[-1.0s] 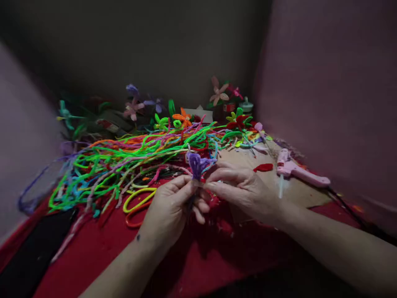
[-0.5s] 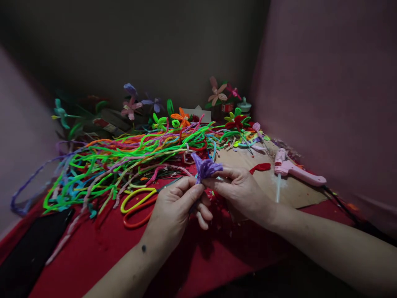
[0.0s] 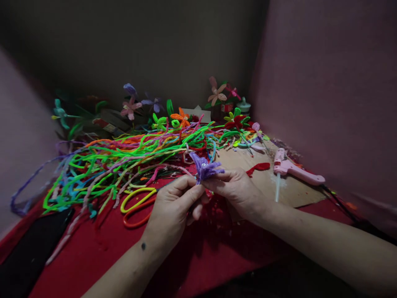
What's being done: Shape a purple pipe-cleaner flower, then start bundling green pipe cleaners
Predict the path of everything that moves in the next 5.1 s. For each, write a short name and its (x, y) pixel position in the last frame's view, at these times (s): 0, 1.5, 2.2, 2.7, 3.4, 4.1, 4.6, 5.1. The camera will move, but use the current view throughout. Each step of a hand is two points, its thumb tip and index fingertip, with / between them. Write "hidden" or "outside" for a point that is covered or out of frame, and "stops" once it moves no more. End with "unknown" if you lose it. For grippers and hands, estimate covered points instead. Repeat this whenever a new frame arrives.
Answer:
left hand: (205, 185)/(204, 197) (202, 183)/(203, 203) (202, 195)/(200, 177) (201, 190)/(201, 181) (204, 191)/(203, 179) (201, 184)/(197, 186) (200, 179)/(197, 188) (202, 181)/(201, 191)
right hand: (204, 183)/(201, 190) (205, 194)/(204, 188) (205, 182)/(203, 174) (206, 182)/(202, 174) (205, 180)/(202, 175) (202, 184)/(193, 174) (201, 178)/(193, 173) unknown

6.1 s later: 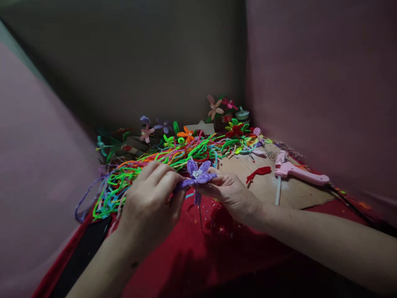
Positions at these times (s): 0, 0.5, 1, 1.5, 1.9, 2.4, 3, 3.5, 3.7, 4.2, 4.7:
purple pipe-cleaner flower: (197, 175) (197, 174) (197, 168) (197, 161) (195, 162) (192, 167) (195, 170) (200, 169) (199, 171) (195, 169) (189, 158)
left hand: (186, 185)/(186, 189) (191, 184)/(201, 184) (188, 182)/(175, 166) (199, 186)/(199, 175) (193, 179)/(191, 194) (192, 183)/(195, 192) (197, 187)/(198, 194) (200, 190)/(200, 183) (197, 191)/(198, 185) (192, 183)/(191, 191) (191, 173)/(192, 181)
right hand: (200, 189)/(193, 188) (198, 185)/(191, 185) (197, 180)/(194, 174) (198, 176)/(195, 170) (192, 181)/(190, 173) (194, 181)/(189, 180) (196, 185)/(190, 182) (199, 181)/(191, 183) (195, 184)/(190, 180) (194, 181)/(191, 179) (185, 166)/(181, 170)

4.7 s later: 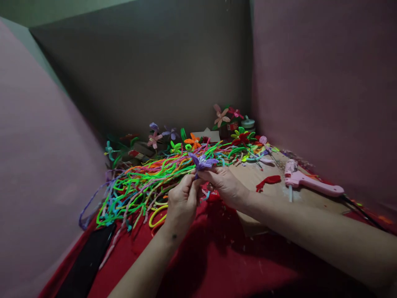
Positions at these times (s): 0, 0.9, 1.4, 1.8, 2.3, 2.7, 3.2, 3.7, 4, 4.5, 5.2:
purple pipe-cleaner flower: (202, 163) (200, 174) (203, 171) (200, 171) (202, 171) (202, 171) (203, 172) (204, 174) (205, 171) (205, 176) (204, 178)
left hand: (202, 179)/(203, 186) (198, 190)/(203, 200) (205, 191)/(207, 191) (201, 190)/(200, 199) (200, 186)/(203, 194) (202, 189)/(207, 196) (205, 191)/(205, 195) (200, 192)/(206, 202) (205, 191)/(209, 189) (204, 193)/(208, 195) (198, 196)/(203, 203)
right hand: (198, 171)/(193, 175) (202, 187)/(194, 185) (203, 183)/(198, 183) (199, 192)/(194, 183) (202, 182)/(198, 184) (202, 185)/(200, 188) (201, 185)/(199, 187) (203, 187)/(201, 195) (204, 184)/(199, 187) (202, 187)/(199, 185) (200, 195)/(196, 192)

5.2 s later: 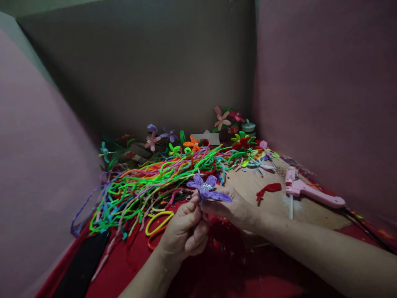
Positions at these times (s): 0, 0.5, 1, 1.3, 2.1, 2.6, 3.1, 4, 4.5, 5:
purple pipe-cleaner flower: (206, 189) (207, 184) (204, 183) (204, 181) (205, 187) (205, 182) (202, 179) (204, 179) (205, 181) (205, 182)
left hand: (199, 208)/(205, 216) (204, 204)/(211, 207) (204, 200)/(206, 215) (202, 200)/(204, 213) (207, 205)/(209, 214) (208, 207)/(206, 211) (202, 201)/(204, 213) (205, 202)/(209, 203) (202, 206)/(206, 206) (204, 200)/(205, 203)
right hand: (202, 209)/(197, 205) (203, 200)/(204, 208) (201, 202)/(192, 194) (201, 199)/(193, 191) (203, 203)/(200, 204) (203, 198)/(201, 197) (200, 203)/(191, 196) (203, 194)/(199, 194) (202, 195)/(195, 191) (201, 197)/(194, 195)

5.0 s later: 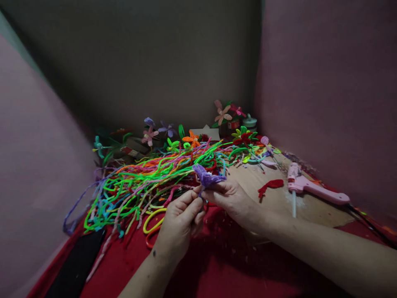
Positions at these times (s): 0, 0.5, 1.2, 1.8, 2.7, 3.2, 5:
left hand: (205, 197)/(206, 200) (209, 205)/(209, 203) (205, 197)/(204, 211) (204, 198)/(209, 207) (200, 199)/(204, 208) (185, 194)/(179, 181) (185, 217)/(203, 197)
right hand: (203, 194)/(195, 192) (206, 190)/(198, 189) (203, 194)/(194, 188) (205, 191)/(199, 189) (204, 194)/(192, 190) (205, 192)/(198, 191) (204, 198)/(198, 206)

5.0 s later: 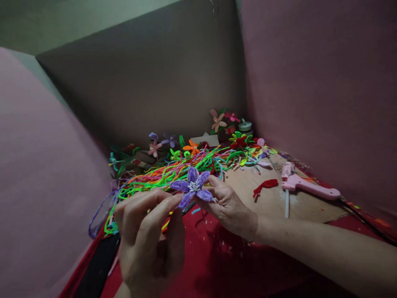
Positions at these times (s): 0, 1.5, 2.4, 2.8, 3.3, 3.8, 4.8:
purple pipe-cleaner flower: (194, 187) (191, 203) (189, 223) (186, 212) (188, 209) (190, 199) (207, 176)
left hand: (177, 215)/(183, 197) (183, 241)/(178, 177) (187, 180)/(194, 172) (194, 213)/(181, 180) (201, 212)/(180, 175) (198, 222)/(176, 176) (201, 195)/(207, 193)
right hand: (193, 200)/(191, 206) (194, 213)/(187, 220) (191, 236)/(191, 247) (190, 226)/(193, 232) (196, 226)/(189, 221) (190, 217)/(191, 221) (201, 187)/(195, 183)

